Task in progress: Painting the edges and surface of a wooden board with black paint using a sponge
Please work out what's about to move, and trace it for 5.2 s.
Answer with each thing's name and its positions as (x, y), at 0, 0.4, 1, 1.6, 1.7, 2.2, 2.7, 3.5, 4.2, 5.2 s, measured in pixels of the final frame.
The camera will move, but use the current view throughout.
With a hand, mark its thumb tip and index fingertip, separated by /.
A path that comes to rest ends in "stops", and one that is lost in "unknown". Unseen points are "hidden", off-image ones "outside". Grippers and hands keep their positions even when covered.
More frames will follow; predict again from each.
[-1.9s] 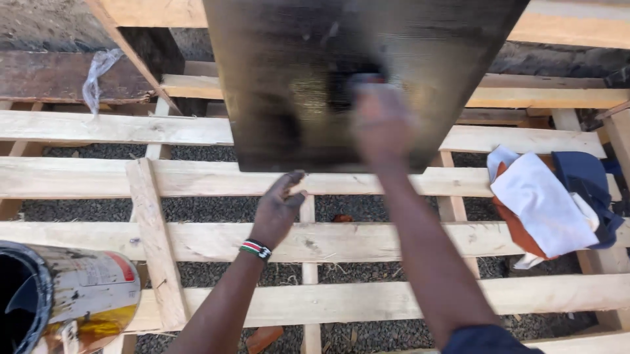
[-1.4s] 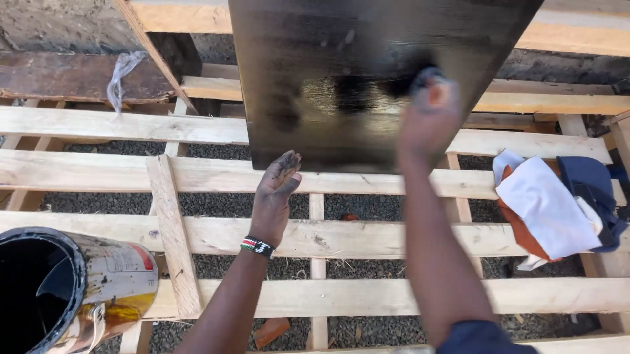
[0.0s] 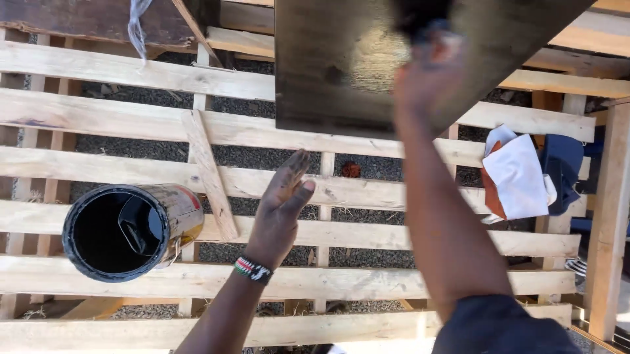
black-stained sponge with orange rag: (435, 41) (414, 48) (324, 83) (198, 283) (175, 287) (220, 313) outside hidden outside outside
open can of black paint: (130, 229) (130, 229) (130, 229) (130, 229) (134, 240) (103, 236) outside hidden outside outside
left hand: (310, 184)/(302, 152) (315, 123)/(314, 112) (257, 164)/(271, 157) (162, 293)/(157, 279) (150, 293)/(139, 283) (114, 304)/(100, 266) outside unknown
right hand: (426, 48)/(424, 44) (419, 56)/(400, 68) (338, 89)/(343, 91) (204, 282)/(215, 272) (181, 285)/(193, 273) (224, 315)/(229, 301) outside unknown

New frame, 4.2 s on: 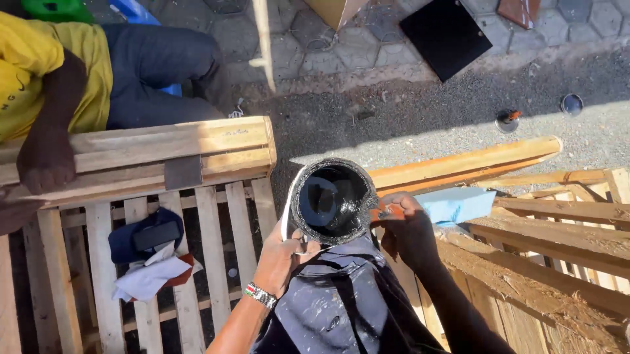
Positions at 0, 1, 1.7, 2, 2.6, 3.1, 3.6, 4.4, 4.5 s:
black-stained sponge with orange rag: (382, 212) outside outside outside outside outside outside outside outside
open can of black paint: (333, 201) outside outside outside outside outside outside outside outside
left hand: (303, 248)/(307, 209) outside outside outside outside outside outside outside outside
right hand: (381, 216)/(382, 208) outside outside outside outside outside outside outside outside

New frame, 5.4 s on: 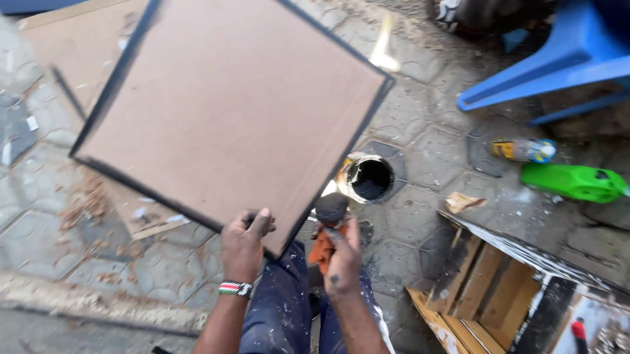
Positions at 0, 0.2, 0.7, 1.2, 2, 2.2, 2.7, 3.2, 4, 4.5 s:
black-stained sponge with orange rag: (330, 216) (329, 222) (311, 227) (352, 211) (348, 200) (389, 159) (368, 157) (385, 155) (367, 179) (361, 181)
square tan board with black edges: (234, 106) (237, 113) (254, 121) (259, 133) (221, 129) (248, 125) (201, 121) (224, 164) stops
left hand: (266, 212)/(270, 218) (250, 216)/(251, 223) (236, 219)/(231, 221) (296, 237)/(304, 239) (271, 223)/(275, 220) (321, 209)/(324, 207) (300, 205)/(304, 198) (323, 215)/(324, 209) (363, 204)/(359, 203) (358, 205)/(355, 206)
right hand: (326, 231)/(333, 211) (325, 234)/(333, 217) (302, 232)/(301, 231) (344, 212)/(337, 206) (342, 201)/(337, 195) (377, 165)/(375, 159) (360, 160)/(345, 153) (374, 165)/(364, 147) (368, 177)/(368, 176) (367, 180)/(367, 176)

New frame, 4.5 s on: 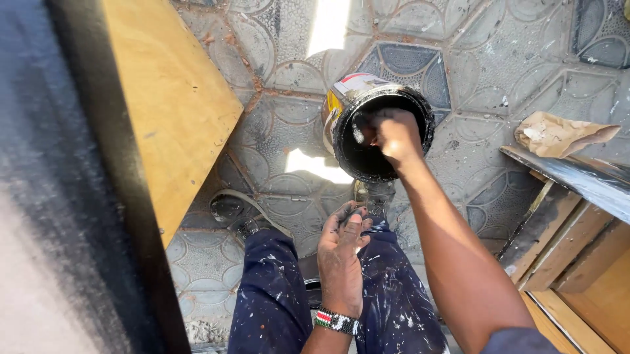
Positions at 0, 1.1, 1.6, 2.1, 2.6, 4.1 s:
black-stained sponge with orange rag: (364, 130) (362, 157) (369, 148) (372, 184) (224, 327) hidden
square tan board with black edges: (49, 216) (49, 216) (49, 216) (49, 216) outside outside
left hand: (358, 215)/(355, 204) (353, 210)/(351, 199) (350, 212)/(348, 202) (361, 258)/(373, 272) unknown
right hand: (376, 125)/(375, 117) (363, 154)/(365, 152) (377, 146)/(376, 150) (377, 173)/(373, 179) (252, 327)/(251, 298) unknown

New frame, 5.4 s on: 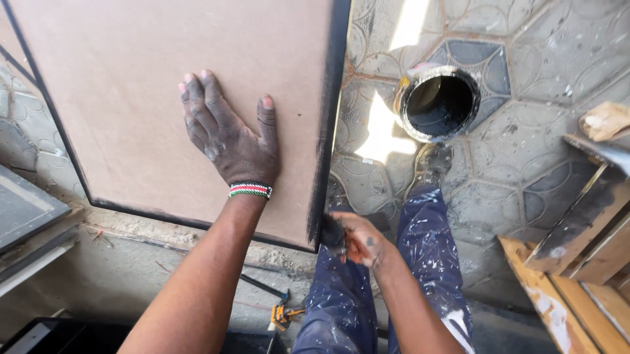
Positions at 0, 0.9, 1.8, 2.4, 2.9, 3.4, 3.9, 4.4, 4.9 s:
black-stained sponge with orange rag: (334, 234) (319, 265) (297, 261) (257, 263) (220, 232) (194, 217) (216, 205) (202, 167) (246, 168)
square tan board with black edges: (187, 98) (225, 107) (280, 83) (240, 68) (240, 53) (256, 85) (292, 89) (258, 61) (277, 36)
left hand: (265, 97)/(203, 73) (277, 94)/(212, 73) (214, 238)/(239, 221) (224, 221)/(248, 229) (210, 202)/(225, 190) (152, 230)/(172, 215) (236, 250)/(247, 239) (242, 213)/(260, 204) (222, 187)/(246, 178)
right hand: (334, 219)/(326, 218) (326, 262)/(326, 265) (297, 261)/(303, 259) (257, 262)/(260, 255) (220, 235)/(224, 224) (190, 215)/(194, 204) (212, 200)/(215, 192) (197, 161)/(198, 150) (249, 170)/(249, 158)

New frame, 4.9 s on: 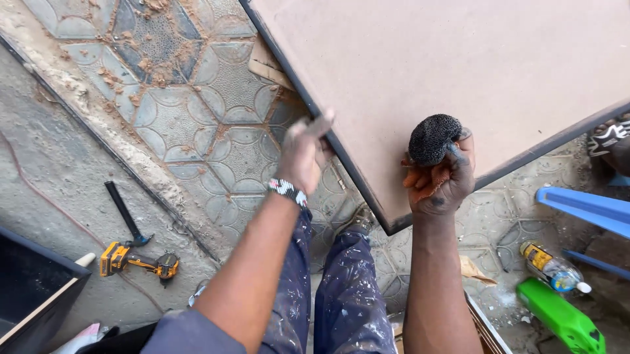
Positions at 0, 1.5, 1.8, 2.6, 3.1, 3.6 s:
black-stained sponge with orange rag: (433, 144) (388, 170) (407, 187) (474, 231) (434, 197) (432, 194)
square tan board with black edges: (448, 69) (431, 91) (375, 64) (345, 40) (317, 139) (317, 139)
left hand: (332, 120)/(316, 124) (296, 147)/(307, 163) (326, 165)/(331, 172) (342, 203)/(348, 199) (417, 230)/(413, 226) (418, 221)/(412, 217)
right hand: (446, 150)/(448, 141) (402, 168)/(405, 161) (425, 183)/(428, 175) (480, 237)/(477, 227) (438, 199)/(435, 194) (433, 190)/(435, 191)

